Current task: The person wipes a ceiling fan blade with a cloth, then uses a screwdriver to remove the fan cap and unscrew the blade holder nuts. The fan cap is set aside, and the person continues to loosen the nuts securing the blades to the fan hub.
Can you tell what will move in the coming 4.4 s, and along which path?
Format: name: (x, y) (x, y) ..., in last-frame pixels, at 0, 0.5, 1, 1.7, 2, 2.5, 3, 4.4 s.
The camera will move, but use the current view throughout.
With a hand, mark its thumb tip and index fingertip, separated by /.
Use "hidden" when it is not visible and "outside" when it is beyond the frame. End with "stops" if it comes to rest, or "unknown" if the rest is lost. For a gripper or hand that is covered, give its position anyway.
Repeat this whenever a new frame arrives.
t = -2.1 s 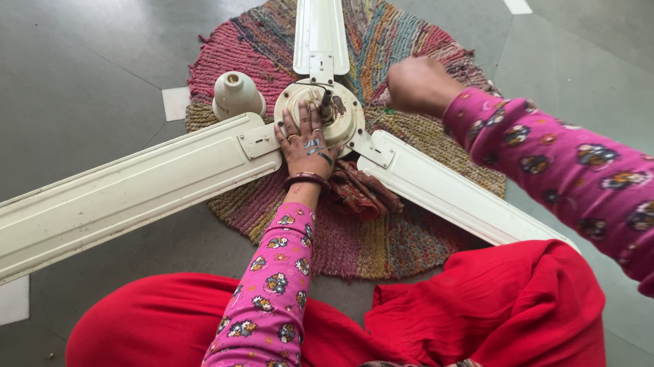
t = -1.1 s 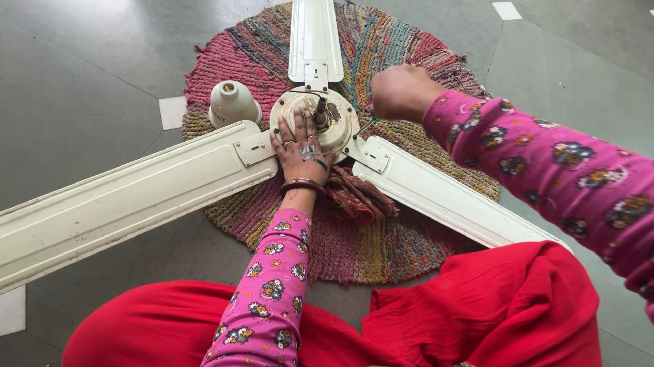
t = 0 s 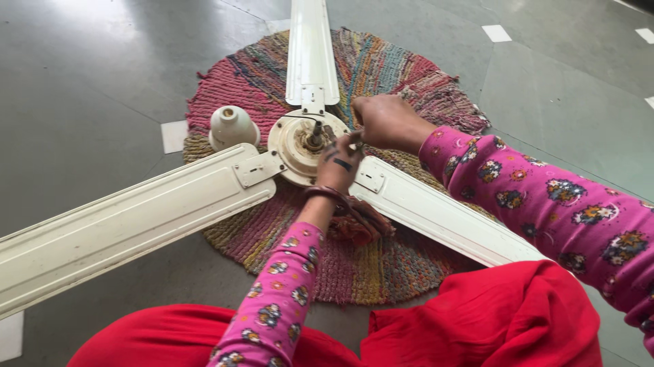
green-handled screwdriver: (359, 133) (353, 135) (359, 141) (361, 146) (373, 149) (367, 137) (365, 136) (363, 141)
left hand: (363, 148)/(360, 136) (361, 144)/(358, 129) (360, 146)/(357, 133) (333, 187)/(336, 159) (331, 172)/(336, 164) (335, 166)/(334, 164) stops
right hand: (359, 135)/(365, 119) (352, 127)/(348, 108) (359, 136)/(377, 128) (366, 127)/(354, 132) (374, 151)/(380, 143) (373, 139)/(379, 131) (369, 133)/(372, 125) (359, 133)/(379, 126)

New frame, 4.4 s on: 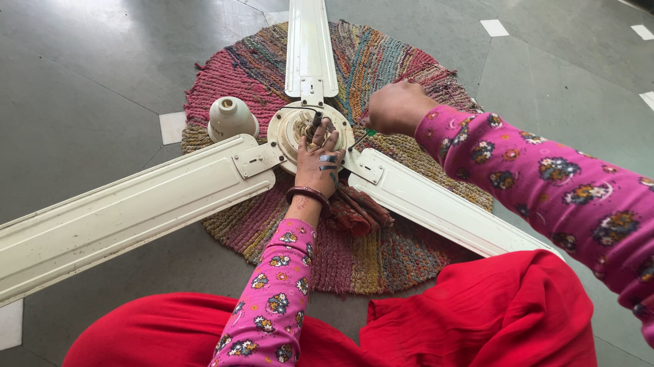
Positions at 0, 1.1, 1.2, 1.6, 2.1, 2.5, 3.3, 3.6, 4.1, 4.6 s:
left hand: (340, 157)/(341, 155) (340, 157)/(342, 156) (342, 156)/(342, 155) (342, 157)/(341, 155) (357, 137)/(355, 129) (360, 143)/(357, 136) (372, 137)/(363, 127) stops
right hand: (366, 124)/(386, 118) (360, 119)/(359, 122) (359, 131)/(359, 123) (374, 127)/(367, 126) (374, 133)/(363, 132) (356, 127)/(381, 122) (372, 121)/(387, 121) (375, 122)/(377, 118) (374, 119)/(389, 115) (382, 124)/(376, 121)

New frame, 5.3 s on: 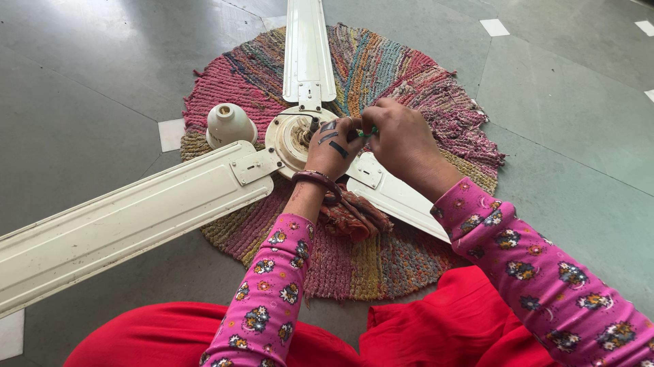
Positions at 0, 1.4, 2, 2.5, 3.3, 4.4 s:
green-handled screwdriver: (364, 134) (364, 130) (366, 133) (365, 129) (366, 138) (336, 127)
left hand: (365, 137)/(362, 127) (364, 135)/(361, 124) (369, 138)/(364, 120) (367, 136)/(362, 124) (366, 143)/(363, 129) (330, 132)/(326, 125)

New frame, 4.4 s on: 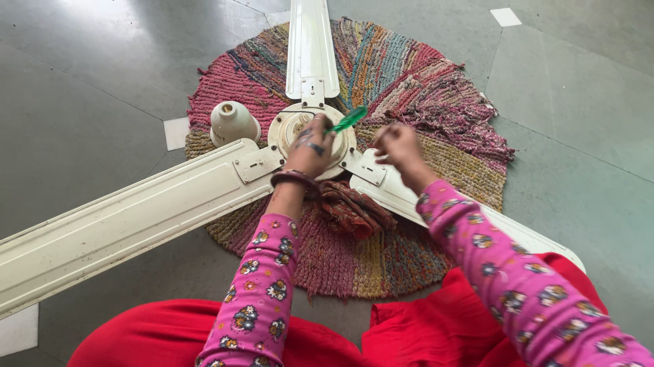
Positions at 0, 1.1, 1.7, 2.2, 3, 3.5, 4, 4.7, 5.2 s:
green-handled screwdriver: (339, 126) (334, 141) (335, 141) (335, 141) (336, 141) (335, 140) (337, 139) (339, 137) (381, 136)
left hand: (333, 131)/(329, 125) (331, 149)/(327, 143) (330, 150)/(327, 143) (329, 150)/(326, 147) (331, 149)/(327, 146) (330, 149)/(327, 146) (330, 148)/(328, 140) (340, 145)/(336, 134) (334, 177)/(331, 149)
right hand: (377, 129)/(378, 135) (351, 153)/(354, 150) (349, 154)/(360, 143) (346, 154)/(362, 150) (354, 152)/(357, 143) (351, 152)/(355, 149) (376, 140)/(374, 137) (387, 122)/(384, 118) (384, 134)/(389, 123)

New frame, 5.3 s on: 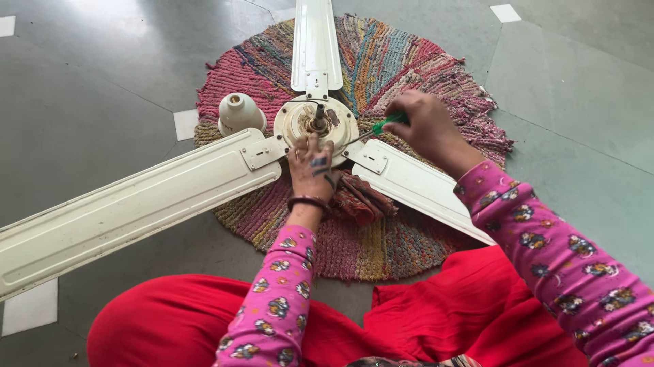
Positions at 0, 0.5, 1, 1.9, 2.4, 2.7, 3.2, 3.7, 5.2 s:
green-handled screwdriver: (377, 128) (372, 134) (370, 137) (362, 135) (355, 140) (359, 143) (357, 141) (372, 138) (356, 142)
left hand: (335, 176)/(331, 144) (335, 175)/(337, 143) (333, 171)/(337, 142) (330, 167)/(337, 143) (328, 164)/(335, 144) (326, 165)/(333, 144) (334, 168)/(335, 143) (329, 163)/(336, 149) (329, 152)/(335, 147)
right hand: (383, 128)/(389, 121) (375, 134)/(381, 121) (368, 134)/(381, 125) (359, 129)/(371, 120) (364, 127)/(377, 134) (367, 138)/(380, 135) (370, 133)/(388, 124) (360, 144)/(386, 151) (367, 146)/(380, 142)

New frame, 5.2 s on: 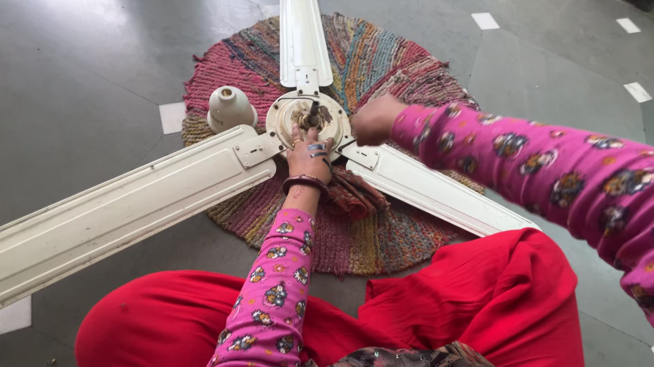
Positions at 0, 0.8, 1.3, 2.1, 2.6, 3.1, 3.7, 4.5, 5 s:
green-handled screwdriver: (355, 139) (347, 143) (362, 137) (370, 133) (341, 139) (361, 136) (355, 136) (345, 135) (353, 130)
left hand: (327, 147)/(332, 142) (328, 147)/(333, 142) (329, 145)/(335, 141) (332, 141)/(330, 140) (331, 142)/(332, 143) (328, 147)/(334, 139) (327, 147)/(327, 139) (331, 148)/(332, 141) (364, 133)/(356, 131)
right hand: (366, 142)/(378, 138) (362, 134)/(379, 132) (364, 135)/(382, 139) (367, 136)/(372, 142) (356, 132)/(364, 133) (360, 136)/(379, 142) (346, 133)/(356, 128) (354, 133)/(367, 128) (367, 134)/(368, 123)

